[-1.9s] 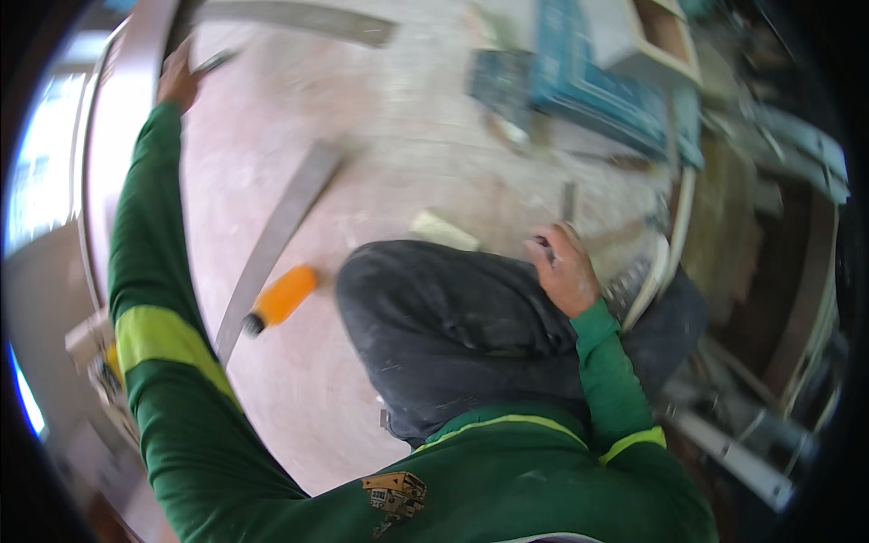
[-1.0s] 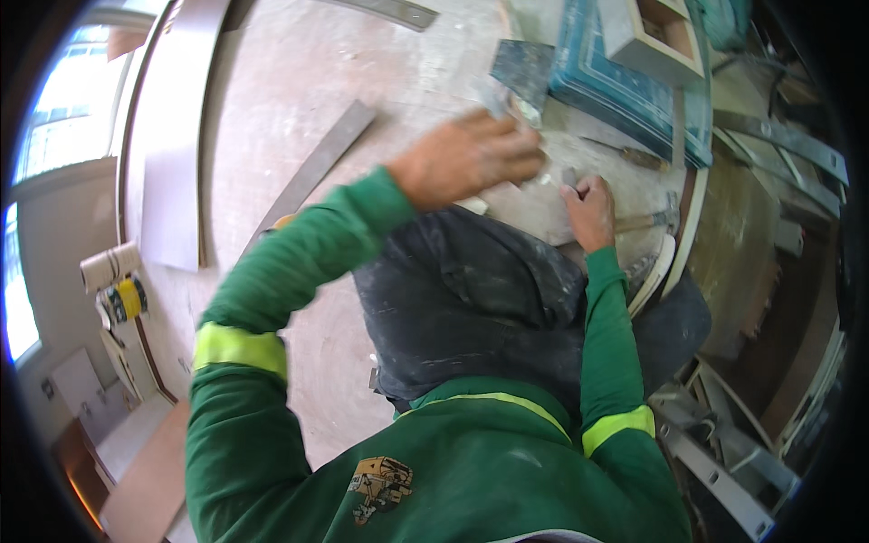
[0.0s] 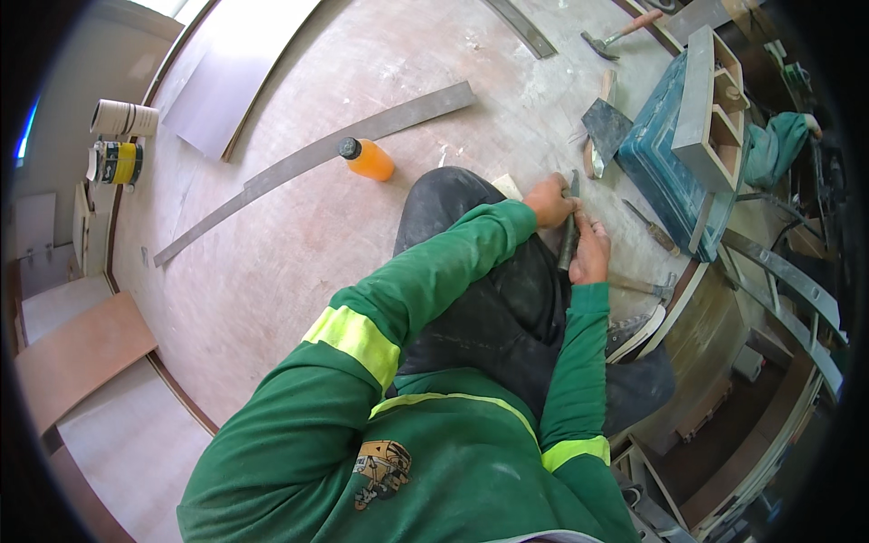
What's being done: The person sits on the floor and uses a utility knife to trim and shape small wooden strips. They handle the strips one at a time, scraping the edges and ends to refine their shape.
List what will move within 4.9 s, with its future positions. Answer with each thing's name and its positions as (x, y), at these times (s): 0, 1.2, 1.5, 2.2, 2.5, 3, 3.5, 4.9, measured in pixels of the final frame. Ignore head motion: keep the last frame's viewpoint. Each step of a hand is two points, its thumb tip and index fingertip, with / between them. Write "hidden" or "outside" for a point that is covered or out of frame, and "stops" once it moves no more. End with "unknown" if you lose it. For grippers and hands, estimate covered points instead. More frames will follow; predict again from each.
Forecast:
utility knife with grey and black handle: (572, 224) (529, 129) (518, 131) (510, 121) (517, 120) (516, 117) (493, 114) (485, 113)
left hand: (576, 201)/(560, 187) (469, 105)/(465, 92) (469, 106)/(464, 93) (469, 106)/(464, 92) (463, 107)/(459, 92) (469, 104)/(464, 91) (469, 108)/(464, 94) (472, 93)/(467, 91)
right hand: (579, 206)/(577, 212) (521, 146)/(533, 142) (510, 143)/(520, 148) (506, 129)/(517, 135) (512, 128)/(514, 139) (513, 127)/(520, 133) (495, 129)/(506, 131) (491, 133)/(499, 128)

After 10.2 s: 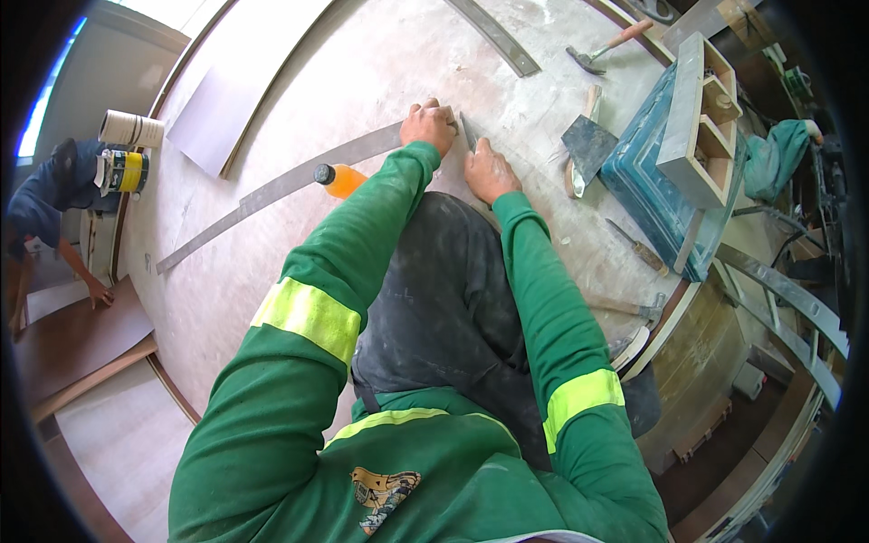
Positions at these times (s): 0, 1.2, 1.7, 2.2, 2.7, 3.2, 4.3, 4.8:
left hand: (450, 131)/(450, 123) (447, 115)/(448, 107) (451, 131)/(451, 125) (453, 131)/(450, 123) (452, 114)/(450, 108) (448, 130)/(438, 122) (451, 119)/(438, 109) (451, 118)/(434, 108)
right hand: (471, 157)/(482, 154) (465, 146)/(475, 141) (470, 155)/(482, 152) (470, 159)/(481, 155) (468, 136)/(476, 132) (484, 151)/(497, 148) (474, 146)/(486, 144) (473, 147)/(484, 145)

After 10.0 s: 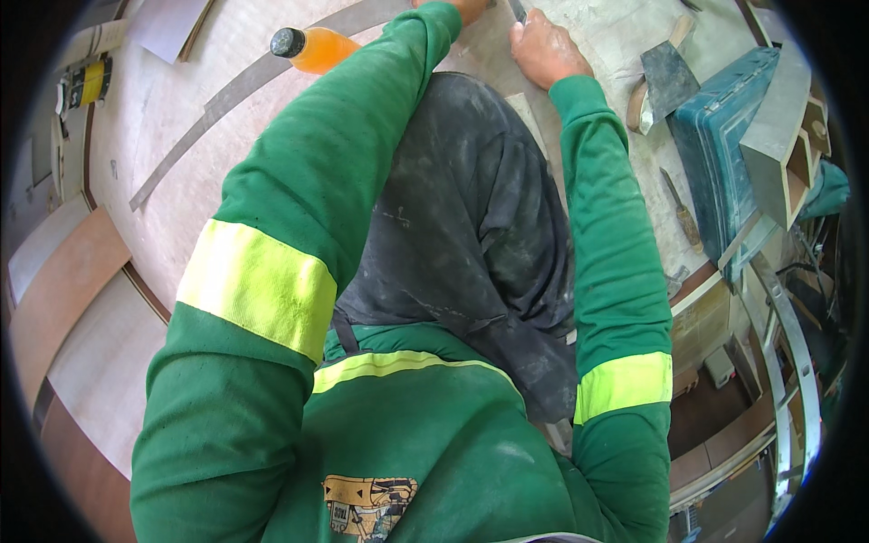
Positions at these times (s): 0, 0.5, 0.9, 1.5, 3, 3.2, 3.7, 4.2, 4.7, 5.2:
utility knife with grey and black handle: (519, 12) (525, 21) (526, 13) (523, 27) (565, 23) outside outside stops
long grey-brown wooden strip: (257, 73) (257, 73) (257, 73) (257, 73) (257, 73) (257, 73) (257, 73) (273, 80) (217, 124) (152, 199)
left hand: outside outside outside outside outside outside (511, 14)/outside (541, 36)/outside (486, 9)/outside outside
right hand: (518, 23)/(535, 23) (528, 41)/(542, 42) (527, 32)/(542, 35) (523, 44)/(537, 44) (556, 41)/(576, 44) outside (605, 248)/(609, 235) (603, 275)/(604, 262) stops

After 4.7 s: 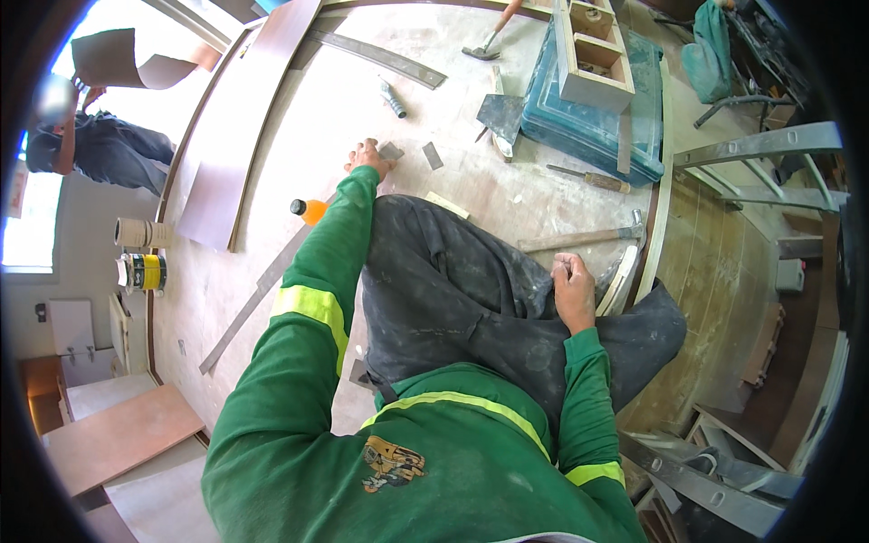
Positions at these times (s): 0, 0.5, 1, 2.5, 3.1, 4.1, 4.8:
long grey-brown wooden strip: (274, 271) (243, 311) (238, 217) (284, 287) (305, 234) (305, 234) (260, 295)
orange bottle with black cap: (311, 210) (311, 210) (311, 210) (311, 210) (304, 197) (299, 183) (304, 190)
flat metal file with yellowish handle: hidden hidden hidden (496, 181) (494, 205) (449, 180) (446, 178)
left hand: (395, 164)/(376, 148) (373, 147)/(365, 128) (266, 96)/(264, 80) (404, 169)/(402, 162) (317, 188)/(302, 190) (325, 190)/(297, 194) (428, 187)/(417, 169)
right hand: (560, 262)/(560, 258) (559, 262)/(558, 257) (560, 267)/(560, 264) (507, 197)/(515, 183) (499, 230)/(508, 217) (460, 178)/(476, 174) (455, 170)/(472, 165)

